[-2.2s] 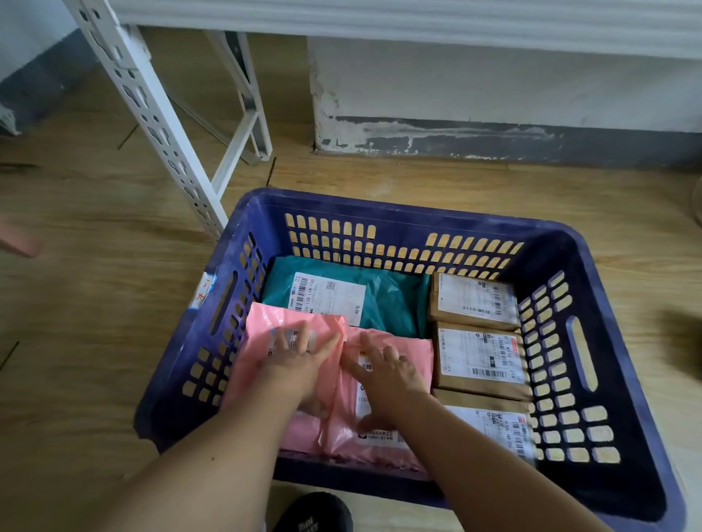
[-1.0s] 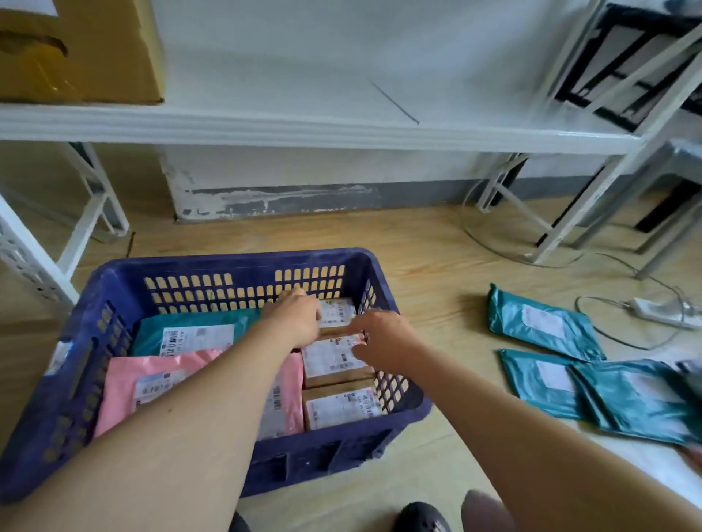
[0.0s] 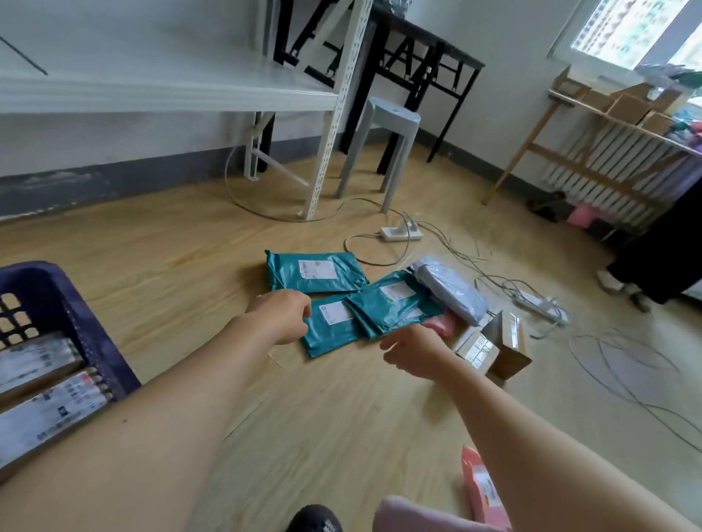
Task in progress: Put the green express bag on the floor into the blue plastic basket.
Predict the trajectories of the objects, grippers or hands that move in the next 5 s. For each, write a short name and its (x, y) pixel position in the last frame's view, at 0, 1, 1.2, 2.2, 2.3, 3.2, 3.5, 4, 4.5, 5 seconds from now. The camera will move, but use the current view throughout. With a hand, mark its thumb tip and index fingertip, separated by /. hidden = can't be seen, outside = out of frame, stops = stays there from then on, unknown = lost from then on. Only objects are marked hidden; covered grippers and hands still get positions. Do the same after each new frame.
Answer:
small pink express bag: (483, 490) (483, 490) (483, 490) (361, 392) (347, 381) (208, 330) (118, 313) outside outside outside
left hand: (300, 319)/(311, 311) (409, 402)/(417, 386) (394, 410)/(401, 397) (320, 364)/(326, 346) (306, 360)/(316, 333) (177, 260)/(172, 272) (13, 231)/(23, 254) outside outside outside
right hand: (388, 356)/(380, 349) (472, 456)/(462, 442) (473, 461)/(460, 436) (401, 372)/(388, 373) (385, 364)/(376, 364) (261, 304)/(264, 300) (160, 338)/(186, 334) outside outside outside

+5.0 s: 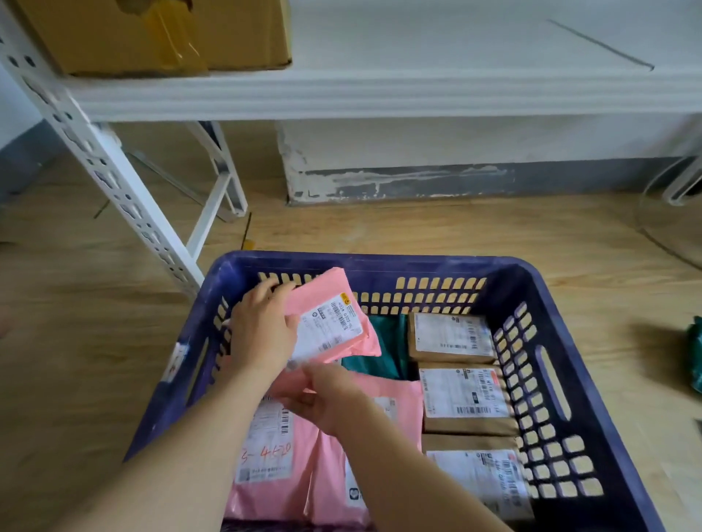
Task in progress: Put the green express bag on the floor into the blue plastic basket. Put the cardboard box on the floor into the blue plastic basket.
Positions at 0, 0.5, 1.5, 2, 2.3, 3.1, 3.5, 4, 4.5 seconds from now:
small pink express bag: (320, 326) (302, 347) (302, 340) (303, 340) (299, 337) stops
left hand: (289, 313)/(290, 281) (303, 401)/(286, 329) (295, 355)/(299, 307) (320, 352)/(299, 309) (313, 347)/(312, 307) (693, 367)/(693, 352) outside outside outside
right hand: (286, 384)/(285, 378) (353, 361)/(348, 373) (322, 365)/(316, 322) (319, 364)/(321, 328) (377, 350)/(375, 313) outside outside outside outside

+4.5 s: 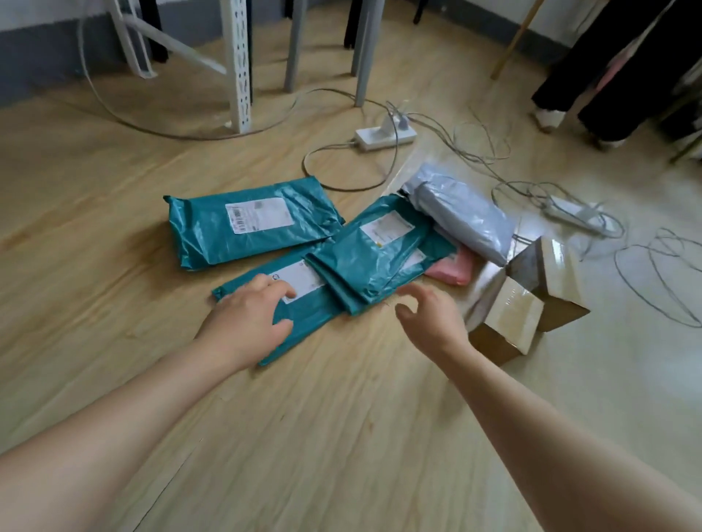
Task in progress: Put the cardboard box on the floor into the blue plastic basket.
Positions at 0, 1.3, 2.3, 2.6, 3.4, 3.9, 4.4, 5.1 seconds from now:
small cardboard box with red-marked label: (506, 320) outside outside outside outside outside outside outside
left hand: (294, 312)/(300, 286) outside unknown
right hand: (399, 303)/(395, 287) outside/(95, 219) unknown

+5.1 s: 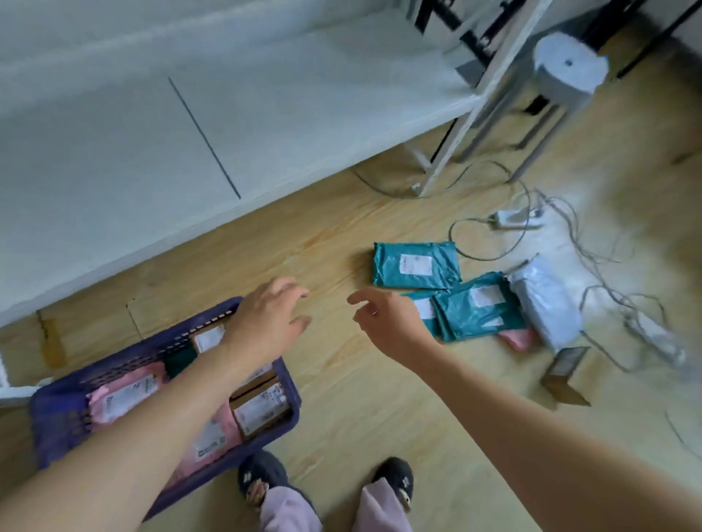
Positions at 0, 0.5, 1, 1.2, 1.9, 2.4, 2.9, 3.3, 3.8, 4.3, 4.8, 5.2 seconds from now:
larger cardboard box with yellow-marked label: (567, 376) (567, 376) (567, 376) (567, 376) (567, 376) (567, 376) (567, 376) (567, 376) (578, 381) (637, 354) outside outside
left hand: (313, 310)/(310, 284) outside outside outside outside outside (658, 346)/(640, 351) (573, 364)/(554, 372) (574, 366)/(561, 379) (651, 357)/(645, 364) outside outside
right hand: (363, 310)/(346, 301) outside outside outside outside outside (695, 328)/(682, 331) (597, 345)/(593, 345) (593, 348)/(596, 357) (678, 330)/(665, 330) outside outside

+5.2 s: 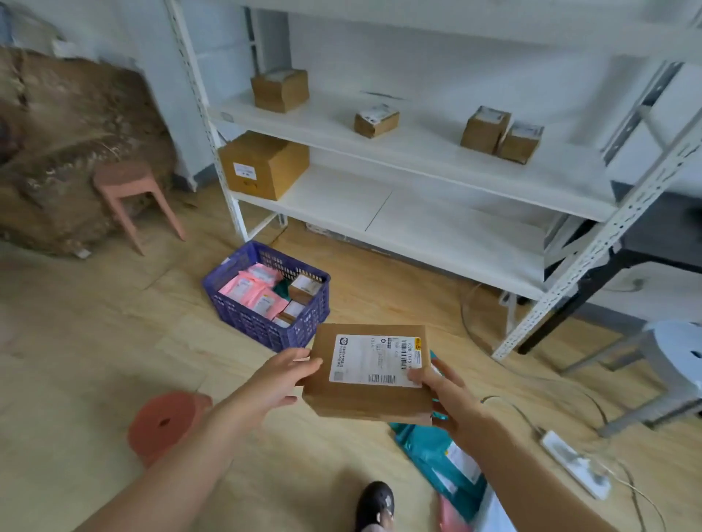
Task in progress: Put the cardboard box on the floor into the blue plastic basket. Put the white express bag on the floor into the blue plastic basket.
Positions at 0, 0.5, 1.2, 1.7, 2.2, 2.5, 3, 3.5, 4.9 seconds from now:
larger cardboard box with yellow-marked label: (371, 370) (338, 267) (290, 195) (280, 217) (283, 293) (284, 307) (290, 308) stops
left hand: (321, 355)/(314, 346) (308, 258)/(294, 233) (273, 185)/(281, 181) (268, 207)/(273, 199) (281, 277)/(282, 280) (283, 289)/(284, 293) (283, 299)/(286, 301) (282, 271)/(289, 272) (347, 221)/(365, 223)
right hand: (403, 373)/(419, 356) (355, 258)/(365, 233) (300, 177)/(300, 158) (281, 209)/(294, 214) (286, 289)/(293, 289) (290, 300)/(300, 304) (286, 302)/(293, 304) (300, 286)/(304, 287) (365, 281)/(364, 265)

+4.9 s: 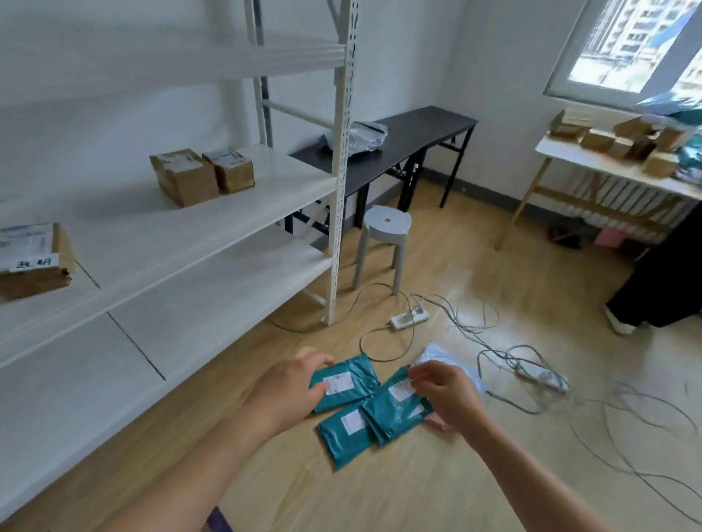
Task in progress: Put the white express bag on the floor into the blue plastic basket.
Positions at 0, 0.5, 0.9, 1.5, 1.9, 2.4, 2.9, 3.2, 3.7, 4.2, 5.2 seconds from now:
white express bag: (448, 365) (448, 365) (448, 365) (448, 365) (448, 365) (448, 376) (450, 324) (460, 294) (456, 268) (419, 322) outside
left hand: (331, 376)/(339, 354) (493, 346)/(490, 332) (487, 326)/(481, 316) (437, 313)/(433, 307) (424, 351)/(416, 344) (428, 362)/(415, 364) (444, 325)/(442, 323) (454, 285)/(452, 282) (450, 251)/(443, 250) (405, 345)/(351, 339) outside
right hand: (420, 385)/(406, 378) (553, 350)/(545, 342) (538, 327)/(523, 321) (477, 317)/(463, 315) (452, 350)/(442, 346) (455, 363)/(453, 357) (473, 342)/(467, 332) (481, 303)/(474, 290) (477, 268)/(474, 266) (454, 310)/(448, 311) (215, 468)/(199, 475)

